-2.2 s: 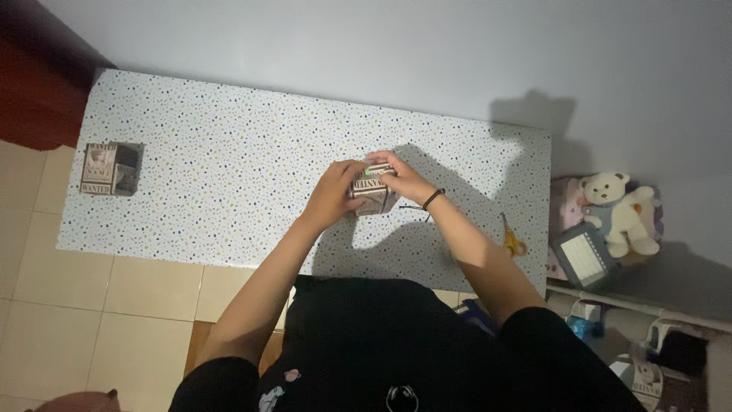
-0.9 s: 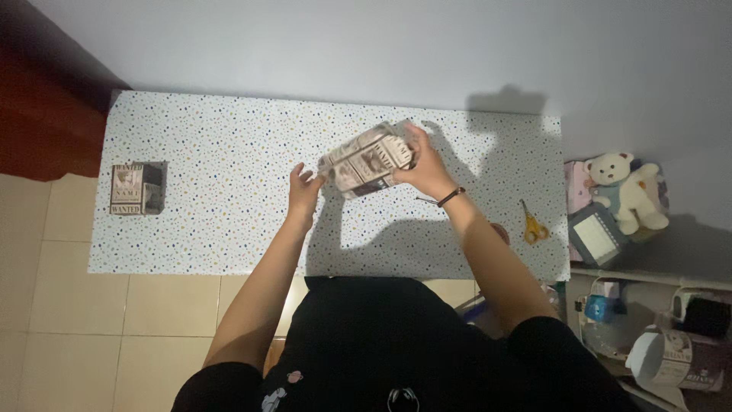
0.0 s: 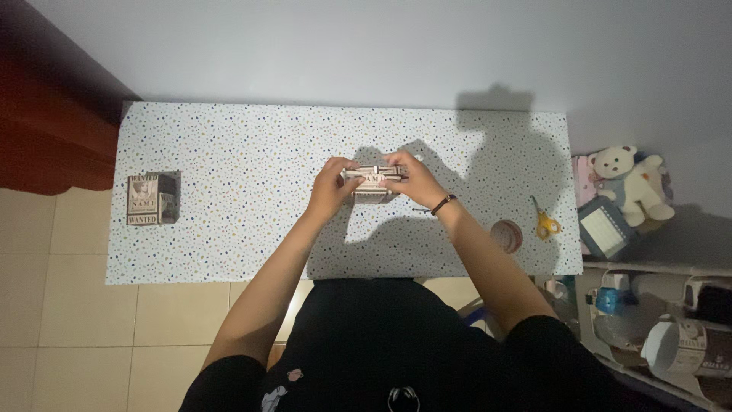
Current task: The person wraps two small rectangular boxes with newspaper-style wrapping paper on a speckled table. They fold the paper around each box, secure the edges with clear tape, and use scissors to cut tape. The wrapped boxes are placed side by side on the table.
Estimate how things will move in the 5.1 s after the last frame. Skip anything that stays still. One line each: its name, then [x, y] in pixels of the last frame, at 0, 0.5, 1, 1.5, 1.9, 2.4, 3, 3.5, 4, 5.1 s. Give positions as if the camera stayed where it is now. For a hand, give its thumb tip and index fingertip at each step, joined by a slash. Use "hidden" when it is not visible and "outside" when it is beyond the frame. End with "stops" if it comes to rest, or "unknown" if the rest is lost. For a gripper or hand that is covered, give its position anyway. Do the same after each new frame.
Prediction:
left hand: [361, 181]/[356, 167] [371, 183]/[369, 174] [403, 192]/[400, 204] [401, 192]/[402, 196] [370, 165]/[371, 167] [364, 169]/[359, 168] [367, 173]/[365, 167] [365, 174]/[369, 172] [363, 174]/[367, 176] [367, 168]/[366, 165]
right hand: [382, 185]/[390, 164] [381, 172]/[384, 162] [377, 171]/[380, 162] [379, 171]/[380, 161] [377, 172]/[381, 163] [381, 176]/[383, 171] [379, 182]/[377, 177] stops

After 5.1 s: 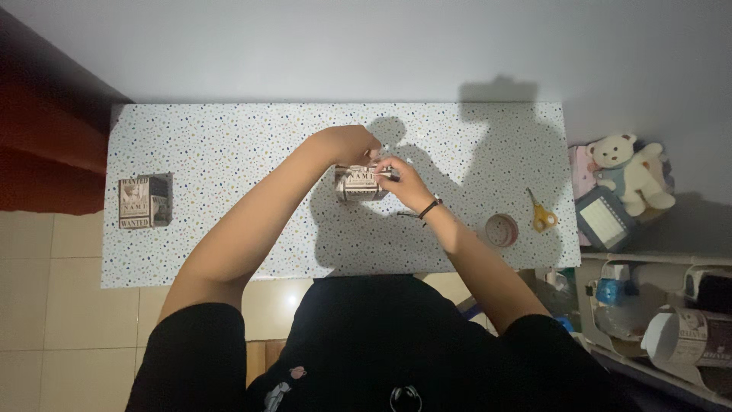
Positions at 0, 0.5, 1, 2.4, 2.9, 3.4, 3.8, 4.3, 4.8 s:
left hand: [366, 164]/[365, 161] [364, 164]/[360, 171] [361, 168]/[360, 176] [379, 164]/[361, 168] [377, 166]/[365, 167] [373, 165]/[357, 171] [372, 170]/[355, 170] [360, 178]/[361, 166] [357, 176]/[365, 154]

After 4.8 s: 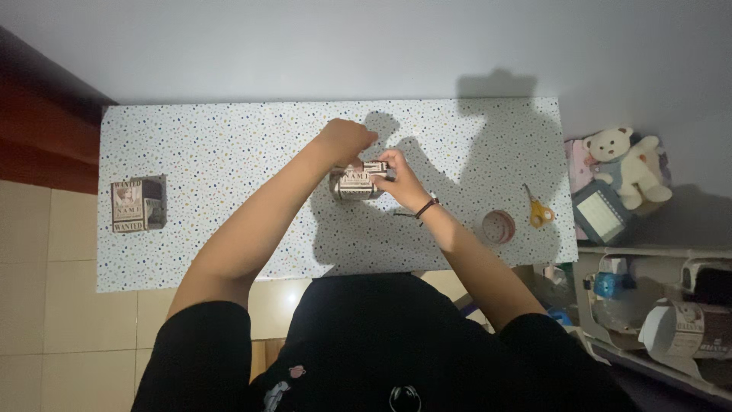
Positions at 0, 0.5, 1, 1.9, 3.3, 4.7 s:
larger box wrapped in wanted-poster paper: [359, 180] [361, 180] [357, 181] [370, 185] [362, 190] [466, 234]
left hand: [356, 170]/[364, 148] [359, 166]/[353, 163] [349, 174]/[342, 165] [344, 190]/[339, 174] [346, 215]/[333, 197] [380, 288]/[375, 280]
right hand: [373, 179]/[381, 160] [375, 178]/[383, 161] [373, 180]/[379, 164] [391, 166]/[387, 165] [378, 197]/[387, 188] [402, 258]/[393, 250]

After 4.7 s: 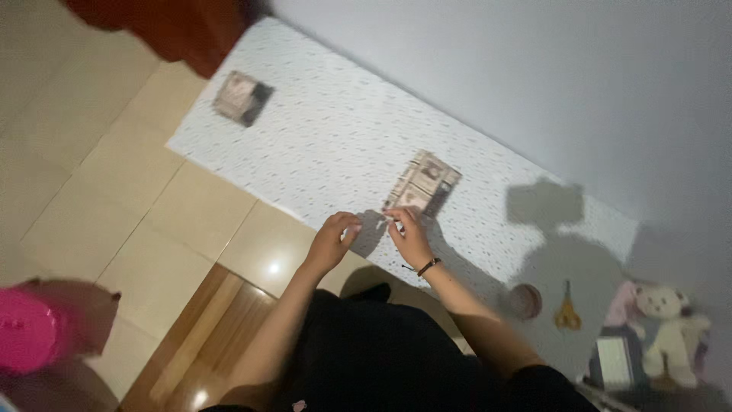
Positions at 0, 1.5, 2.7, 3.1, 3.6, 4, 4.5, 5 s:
smaller box wrapped in wanted-poster paper: [242, 98] [242, 98] [242, 98] [242, 98] [225, 159] [221, 148] [235, 163] [272, 220]
left hand: [359, 229]/[359, 224] [266, 314]/[260, 307] [214, 253]/[214, 237] [217, 188]/[216, 169] [230, 168]/[234, 155] [225, 161]/[231, 147] [238, 163]/[245, 151] [275, 207]/[286, 204]
right hand: [390, 225]/[387, 214] [298, 286]/[289, 281] [273, 243]/[271, 234] [280, 196]/[284, 187] [248, 164]/[253, 162] [244, 161]/[252, 161] [251, 173]/[268, 172] [287, 240]/[300, 237]

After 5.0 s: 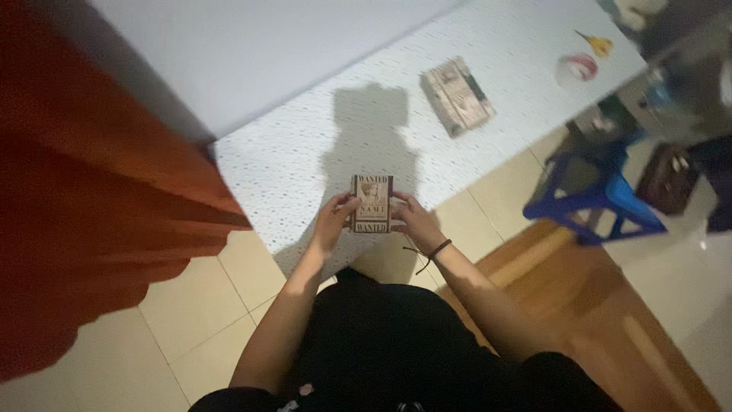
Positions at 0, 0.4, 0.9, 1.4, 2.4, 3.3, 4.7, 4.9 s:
smaller box wrapped in wanted-poster paper: [372, 204] [460, 228] [536, 276] [562, 294] [575, 286] [553, 212] [402, 229] [401, 223]
left hand: [354, 202]/[352, 196] [434, 226]/[428, 215] [507, 265]/[503, 259] [535, 278]/[531, 273] [543, 267]/[534, 260] [530, 201]/[519, 189] [375, 223]/[385, 211] [371, 213]/[386, 203]
right hand: [394, 203]/[391, 194] [471, 239]/[466, 228] [535, 294]/[526, 283] [555, 317]/[546, 305] [569, 309]/[557, 294] [561, 227]/[546, 216] [465, 168]/[452, 162] [464, 155]/[461, 150]

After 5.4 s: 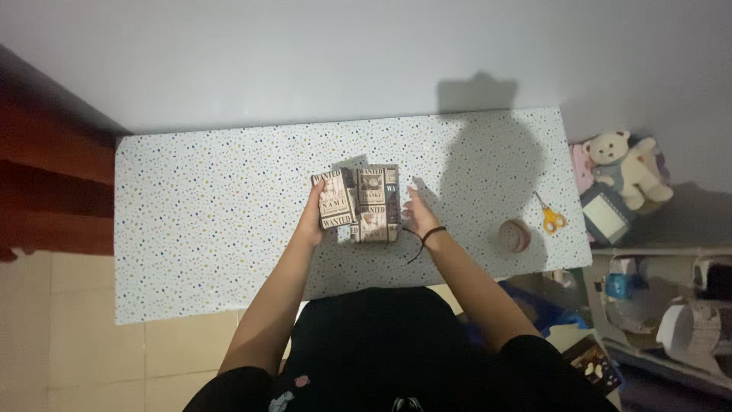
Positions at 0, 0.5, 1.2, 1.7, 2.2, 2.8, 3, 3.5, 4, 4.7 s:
larger box wrapped in wanted-poster paper: [376, 204] [380, 207] [400, 182] [399, 189] [404, 191] [404, 193] [409, 192] [425, 194] [425, 193] [412, 188]
smaller box wrapped in wanted-poster paper: [334, 199] [346, 206] [327, 195] [330, 199] [342, 204] [347, 197] [348, 195] [356, 191] [350, 194] [344, 189]
left hand: [321, 182]/[339, 185] [332, 186]/[352, 190] [304, 186]/[325, 182] [321, 202]/[340, 194] [320, 197]/[335, 190] [324, 190]/[352, 190] [335, 187]/[363, 185] [332, 181]/[367, 183] [320, 177]/[363, 176] [311, 180]/[353, 178]
right hand: [408, 186]/[407, 197] [390, 196]/[388, 199] [424, 170]/[405, 172] [418, 180]/[410, 168] [425, 179]/[408, 175] [432, 176]/[409, 179] [437, 176]/[410, 179] [443, 174]/[400, 172] [437, 172]/[395, 169] [432, 173]/[405, 176]

